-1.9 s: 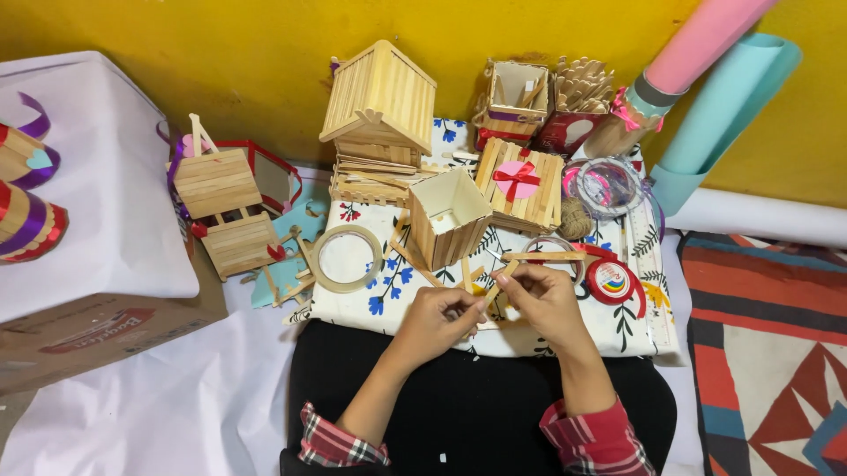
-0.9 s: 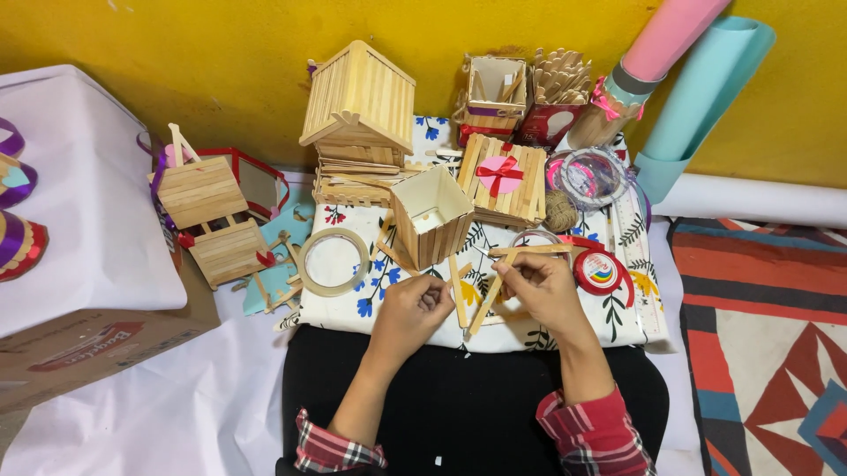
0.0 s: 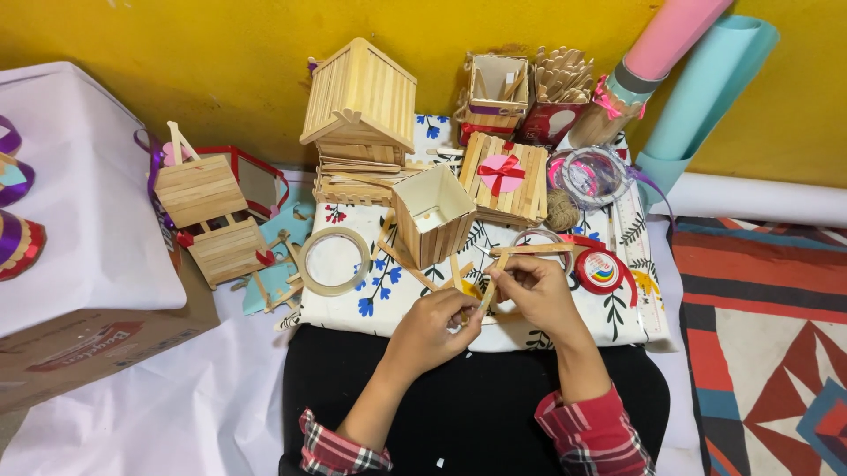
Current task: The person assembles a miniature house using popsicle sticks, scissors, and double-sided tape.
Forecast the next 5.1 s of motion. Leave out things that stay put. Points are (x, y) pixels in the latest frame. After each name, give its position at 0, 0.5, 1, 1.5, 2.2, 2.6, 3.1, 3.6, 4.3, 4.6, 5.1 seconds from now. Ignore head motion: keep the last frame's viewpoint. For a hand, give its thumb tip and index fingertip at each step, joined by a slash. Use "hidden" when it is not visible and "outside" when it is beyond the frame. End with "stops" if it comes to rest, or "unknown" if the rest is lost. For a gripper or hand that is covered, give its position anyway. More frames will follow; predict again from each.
wooden popsicle stick: (491, 287) (486, 289) (486, 292) (498, 301) (490, 283) (478, 273) (454, 278) (457, 283) (465, 302) (462, 287) (457, 271)
wooden popsicle stick: (533, 249) (533, 249) (533, 249) (533, 249) (533, 249) (533, 249) (533, 249) (533, 249) (529, 254) (534, 247) (569, 240)
left hand: (478, 312)/(477, 305) (468, 304)/(470, 302) (470, 301)/(473, 302) (447, 285)/(449, 286) (482, 302)/(482, 290) (468, 298)/(473, 278) (467, 299)/(462, 293) (467, 296)/(460, 295) (465, 290)/(474, 315) (455, 285)/(468, 305) (451, 284)/(466, 300)
right hand: (490, 274)/(488, 282) (488, 278)/(489, 290) (488, 287)/(491, 298) (494, 271)/(474, 276) (493, 265)/(490, 267) (586, 233)/(571, 256) (512, 291)/(510, 291) (475, 328)/(506, 339) (520, 273)/(520, 265) (536, 254)/(532, 246) (584, 248)/(581, 244)

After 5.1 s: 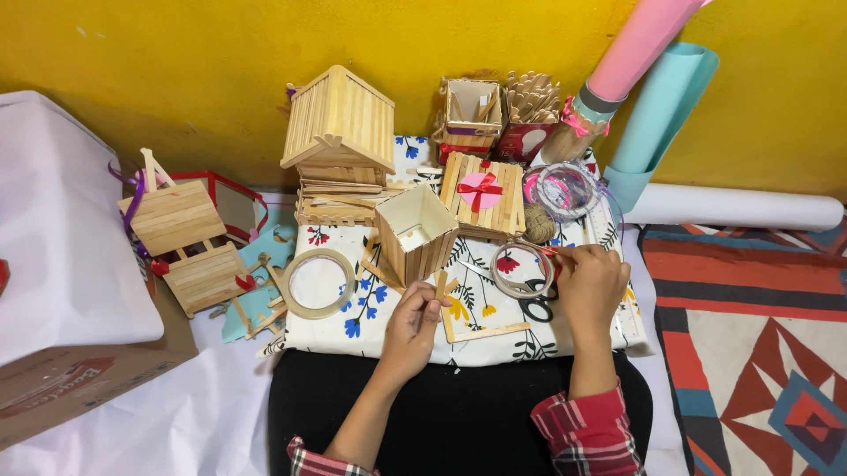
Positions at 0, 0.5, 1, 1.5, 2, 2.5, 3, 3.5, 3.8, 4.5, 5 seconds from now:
wooden popsicle stick: (441, 286) (446, 319) (425, 300) (428, 313) (436, 314) (421, 295) (436, 303) (428, 306) (441, 299) (436, 293) (448, 293)
white double-sided tape roll: (521, 270) (519, 270) (492, 272) (495, 290) (477, 310) (465, 325) (466, 302) (469, 298) (493, 304) (482, 311) (484, 319)
black-handled scissors: (520, 291) (520, 291) (520, 291) (520, 291) (520, 291) (520, 291) (520, 291) (520, 291) (538, 293) (567, 308) (555, 316)
left hand: (435, 299)/(450, 314) (443, 313)/(443, 306) (441, 305)/(431, 302) (472, 311)/(438, 322) (472, 312)/(440, 325) (470, 299)/(432, 308) (479, 302)/(446, 324) (472, 300)/(440, 319) (484, 309)/(451, 314) (480, 302)/(444, 308) (486, 310)/(451, 313)
right hand: (561, 258)/(557, 254) (513, 297)/(519, 292) (518, 284)/(509, 274) (534, 276)/(517, 271) (489, 307)/(486, 296) (492, 306)/(492, 304) (483, 297)/(484, 291) (540, 293)/(538, 284) (545, 313)/(546, 298) (565, 350)/(571, 321) (577, 342)/(570, 315)

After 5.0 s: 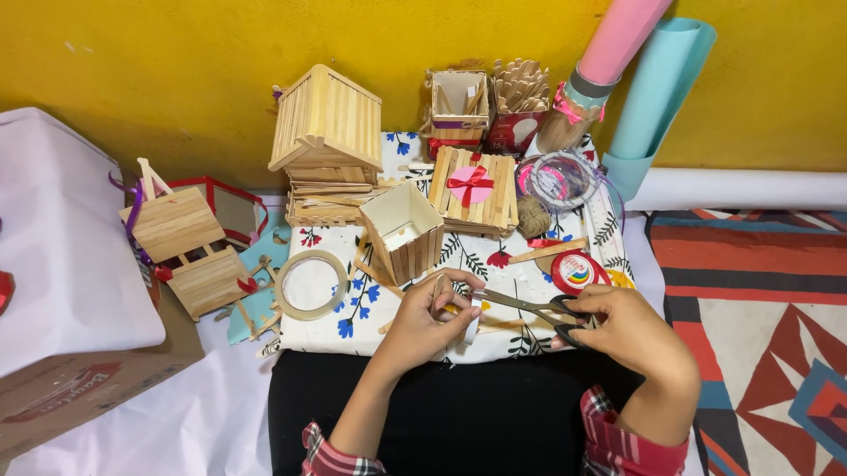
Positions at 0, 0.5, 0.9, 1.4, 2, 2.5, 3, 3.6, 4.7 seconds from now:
wooden popsicle stick: (437, 291) (436, 291) (433, 288) (434, 289) (426, 284) (434, 287) (463, 287) (461, 326) (458, 297)
white double-sided tape roll: (471, 315) (469, 315) (475, 304) (487, 313) (494, 316) (524, 268) stops
black-handled scissors: (537, 309) (545, 306) (535, 284) (501, 275) stops
left hand: (476, 306)/(440, 311) (477, 307)/(440, 311) (476, 304)/(438, 304) (487, 311)/(444, 311) (478, 311)/(435, 309) (437, 273)/(450, 290) (445, 281)/(433, 287) (456, 282)/(462, 271) (450, 280)/(451, 274)
right hand: (572, 335)/(565, 308) (573, 326)/(564, 303) (559, 308)/(569, 291) (501, 288)/(502, 272) (512, 295)/(506, 257) (552, 250)/(573, 222) (479, 301)/(479, 260) (477, 279)/(476, 275) (462, 278)/(465, 277)

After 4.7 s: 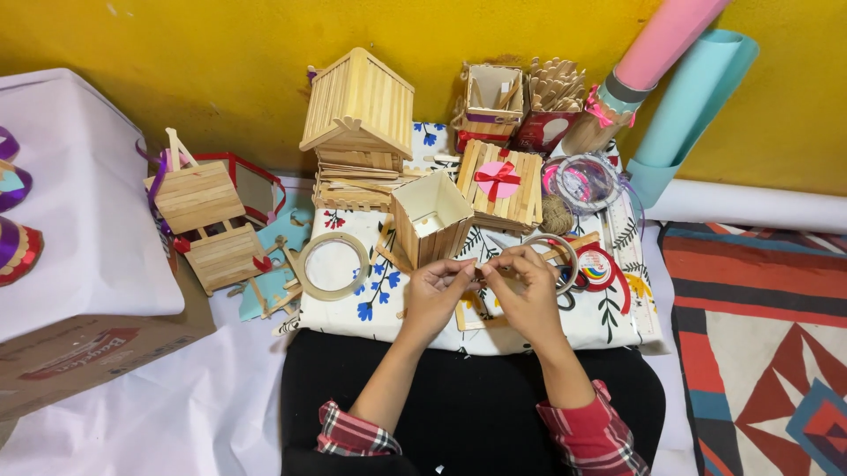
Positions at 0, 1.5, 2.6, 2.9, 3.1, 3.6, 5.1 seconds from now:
right hand: (485, 269)/(487, 268) (480, 273)/(503, 283) (488, 274)/(490, 277) stops

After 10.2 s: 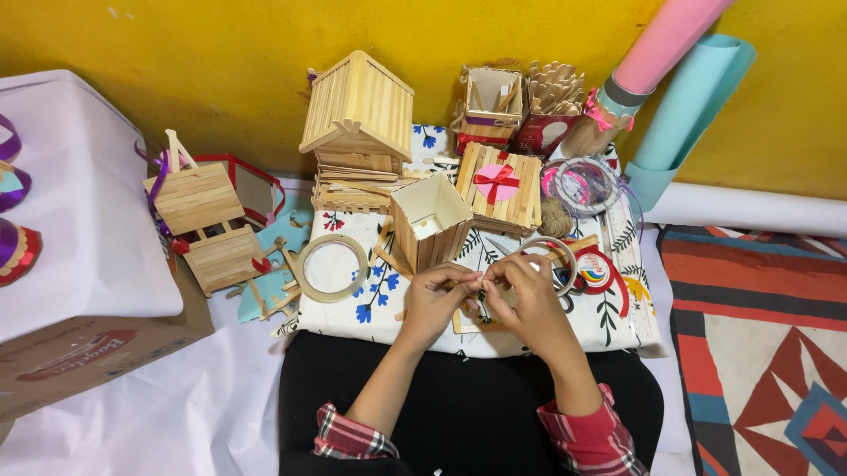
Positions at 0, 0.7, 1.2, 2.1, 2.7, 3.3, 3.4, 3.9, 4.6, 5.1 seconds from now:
wooden popsicle stick: (482, 299) (479, 296) (471, 300) (511, 275) (492, 273) (507, 311) (516, 322) (526, 301) (459, 258) (435, 283)
wooden popsicle stick: (492, 327) (492, 327) (492, 327) (492, 327) (492, 327) (486, 332) (496, 336) (501, 289) (486, 269) (471, 285)
left hand: (481, 281)/(479, 275) (479, 281)/(478, 276) (466, 272)/(469, 265) (462, 265)/(469, 259) (449, 265)/(462, 259) (431, 260)/(445, 260) (431, 261)/(444, 261) (444, 273)/(450, 274) (360, 266)/(374, 306) (389, 292)/(403, 338)
right hand: (485, 283)/(486, 285) (481, 282)/(484, 284) (498, 270)/(498, 271) (581, 254)/(565, 234) (511, 294)/(511, 300) (517, 344)/(519, 331) (528, 355)/(530, 347) (518, 320)/(525, 320) (475, 278)/(466, 282) (438, 304)/(441, 319)

